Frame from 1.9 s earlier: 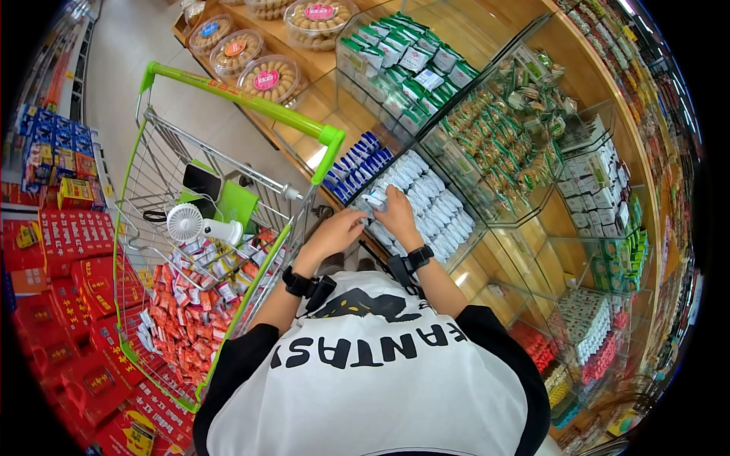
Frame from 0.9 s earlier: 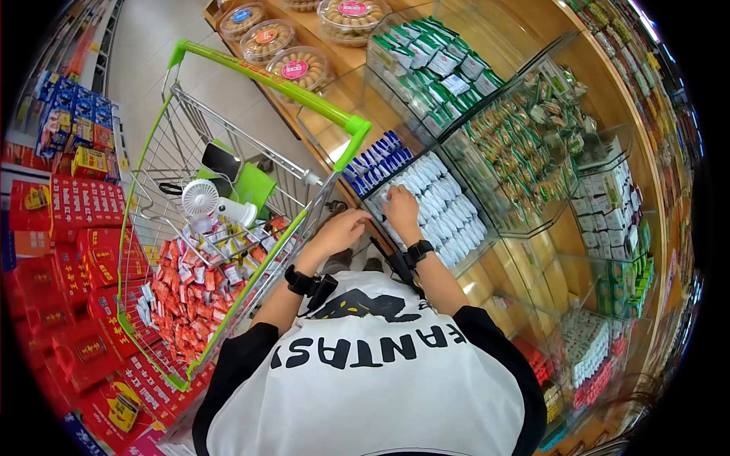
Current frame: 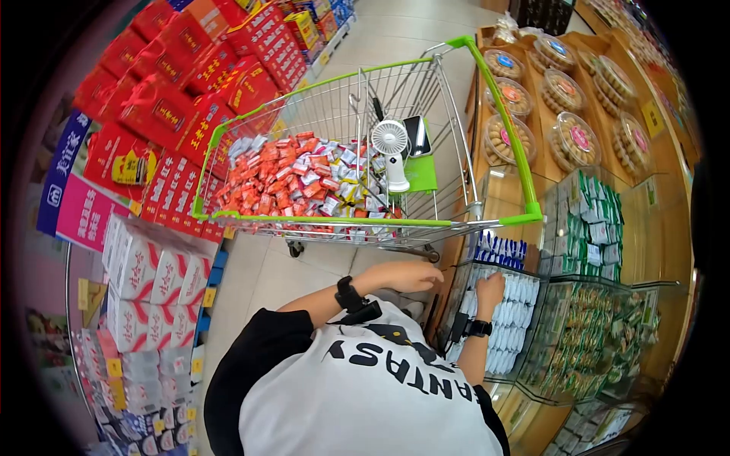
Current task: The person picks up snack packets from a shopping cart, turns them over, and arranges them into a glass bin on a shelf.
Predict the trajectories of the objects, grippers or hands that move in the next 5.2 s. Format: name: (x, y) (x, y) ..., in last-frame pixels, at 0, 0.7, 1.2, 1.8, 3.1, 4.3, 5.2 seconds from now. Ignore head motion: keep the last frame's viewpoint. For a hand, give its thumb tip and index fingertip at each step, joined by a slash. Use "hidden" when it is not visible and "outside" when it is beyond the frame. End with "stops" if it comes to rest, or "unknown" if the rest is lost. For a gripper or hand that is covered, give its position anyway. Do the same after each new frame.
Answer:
white and blue snack packets: hidden (253, 144) (253, 144) (251, 141) (256, 139) (340, 165) (448, 216)
left hand: (430, 285)/(440, 279) (325, 227)/(329, 228) (255, 166)/(258, 165) (253, 147)/(249, 135) (260, 137)/(258, 132) (322, 151)/(332, 143) (439, 193)/(458, 198)
right hand: (483, 277)/(492, 275) (452, 262)/(447, 254) (307, 219)/(297, 205) (290, 166)/(291, 165) (294, 165)/(295, 163) (344, 172)/(354, 166) (434, 248)/(466, 222)

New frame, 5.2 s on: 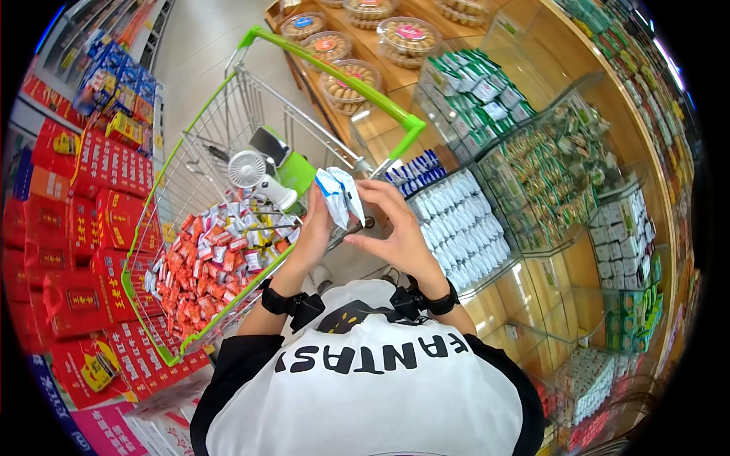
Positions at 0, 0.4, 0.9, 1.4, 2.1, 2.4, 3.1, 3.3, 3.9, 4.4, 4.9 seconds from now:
white and blue snack packets: (340, 196) (450, 178) (465, 182) (427, 202) (415, 205) (411, 205) (414, 203) (422, 205) (424, 208) (418, 211) hidden
left hand: (315, 187)/(337, 173) (420, 159)/(430, 159) (438, 180)/(439, 186) (402, 211)/(403, 212) (389, 220)/(392, 223) (386, 220)/(391, 222) (396, 218)/(402, 221) (404, 222)/(410, 209) (398, 228)/(413, 206) (398, 228)/(411, 206) (384, 237)/(394, 228)
right hand: (351, 236)/(358, 191) (424, 196)/(450, 167) (447, 192)/(459, 179) (417, 212)/(429, 195) (410, 215)/(420, 204) (411, 209)/(417, 201) (412, 212)/(417, 200) (423, 213)/(427, 200) (418, 230)/(417, 208) (414, 233)/(414, 209) (427, 177)/(423, 172)

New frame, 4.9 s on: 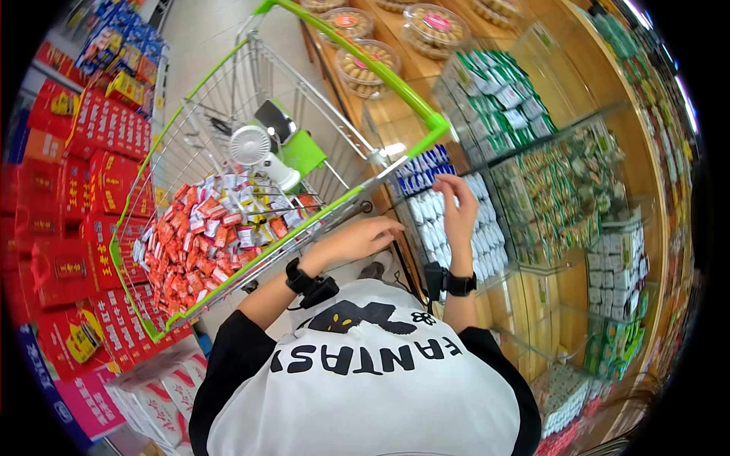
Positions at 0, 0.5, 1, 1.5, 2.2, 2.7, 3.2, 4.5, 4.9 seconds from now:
white and blue snack packets: hidden (138, 252) (138, 252) (138, 252) (142, 245) hidden hidden (214, 189) (387, 223)
left hand: (390, 236)/(400, 227) (228, 210)/(237, 199) (148, 240)/(149, 238) (144, 255)/(129, 256) (141, 250)/(137, 245) (148, 246)/(140, 244) (149, 246)/(140, 236) (216, 194)/(196, 162) (386, 232)/(382, 192)
right hand: (444, 182)/(440, 175) (313, 182)/(304, 178) (208, 226)/(199, 225) (177, 239)/(171, 239) (185, 242)/(181, 239) (189, 245)/(188, 241) (204, 246)/(202, 245) (265, 224)/(269, 191) (430, 251)/(438, 232)

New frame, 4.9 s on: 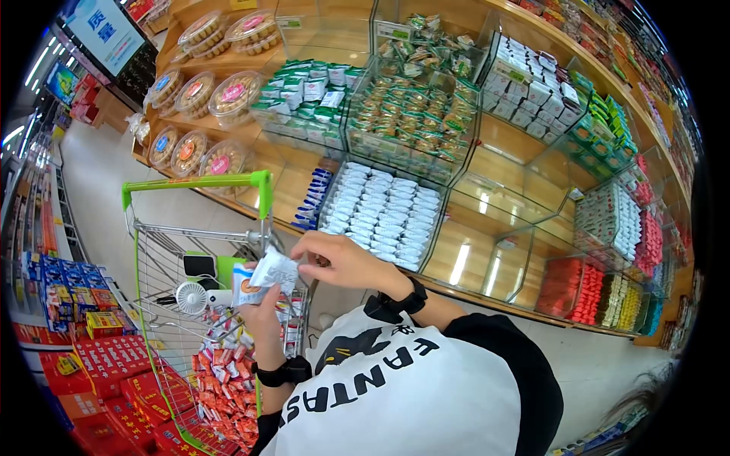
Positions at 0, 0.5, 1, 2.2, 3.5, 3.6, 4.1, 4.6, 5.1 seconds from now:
white and blue snack packets: (263, 279) (363, 220) (382, 195) (376, 182) (429, 191) stops
left hand: (274, 283)/(250, 263) (352, 219)/(344, 200) (357, 188)/(364, 173) (384, 191)/(374, 159) (388, 216)/(393, 199) (387, 216)/(392, 200) (386, 217)/(391, 205) stops
right hand: (305, 270)/(296, 254) (392, 225)/(397, 206) (421, 203)/(421, 187) (390, 194)/(397, 156) (432, 198)/(437, 182) (431, 196)/(436, 180) (431, 197)/(437, 178) (430, 194)/(430, 178) (428, 195)/(429, 179)

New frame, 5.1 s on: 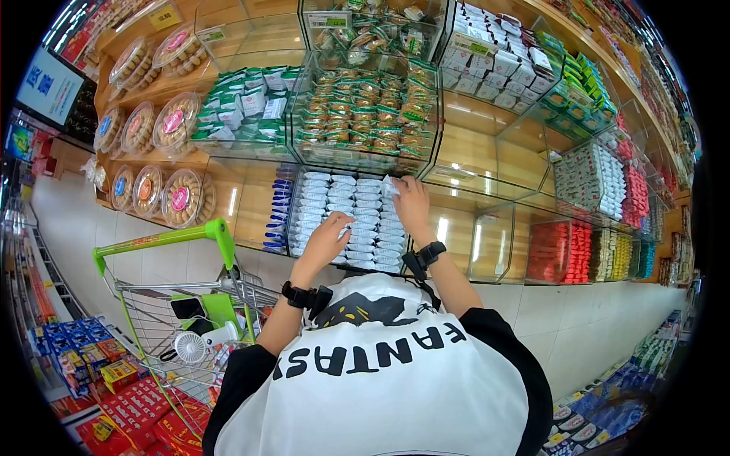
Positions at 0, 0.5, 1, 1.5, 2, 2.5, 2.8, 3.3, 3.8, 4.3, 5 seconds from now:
white and blue snack packet: hidden hidden hidden hidden hidden hidden hidden hidden (255, 452) outside (241, 444)
left hand: (350, 230)/(352, 219) (344, 234)/(347, 223) (308, 268)/(308, 256) (292, 319)/(289, 310) (255, 356)/(252, 349) (228, 436)/(224, 433) outside outside (262, 451)/(255, 449) outside outside/(228, 450)
right hand: (396, 194)/(395, 177) (398, 190)/(400, 173) (439, 241)/(454, 230) (540, 385)/(580, 404) unknown

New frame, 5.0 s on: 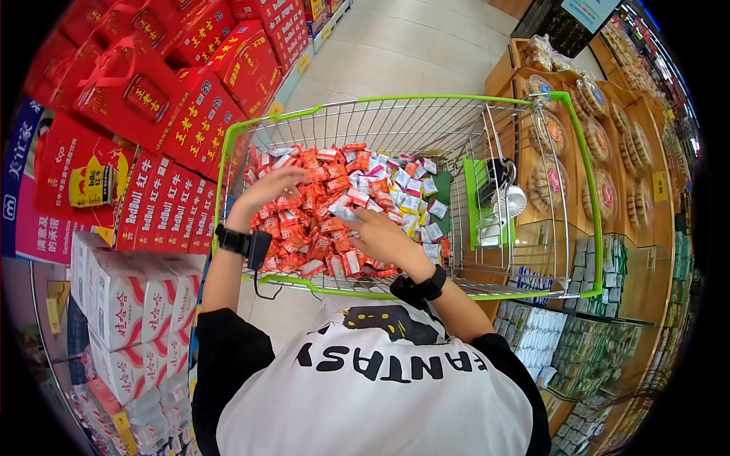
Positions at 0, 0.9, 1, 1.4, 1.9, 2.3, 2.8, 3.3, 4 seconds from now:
white and blue snack packet: (344, 213) (377, 209) (377, 209) (377, 215) (380, 214) (395, 208) (419, 236) (511, 276) (568, 319)
white and blue snack packet: hidden (282, 151) (283, 151) (282, 151) (281, 153) (296, 151) (405, 205) (508, 257) (574, 307)
left hand: (298, 174)/(307, 169) (284, 150)/(287, 153) (282, 148)/(284, 149) (283, 148)/(283, 147) (275, 148)/(279, 148) (284, 151)/(290, 145) (380, 199)/(399, 192) (493, 256)/(510, 250) (576, 307)/(590, 297)
right hand: (353, 240)/(348, 223) (381, 234)/(381, 220) (380, 234)/(380, 221) (379, 239)/(378, 225) (381, 240)/(381, 226) (397, 226)/(402, 218) (425, 242)/(425, 226) (507, 280)/(523, 257) (565, 323)/(576, 316)

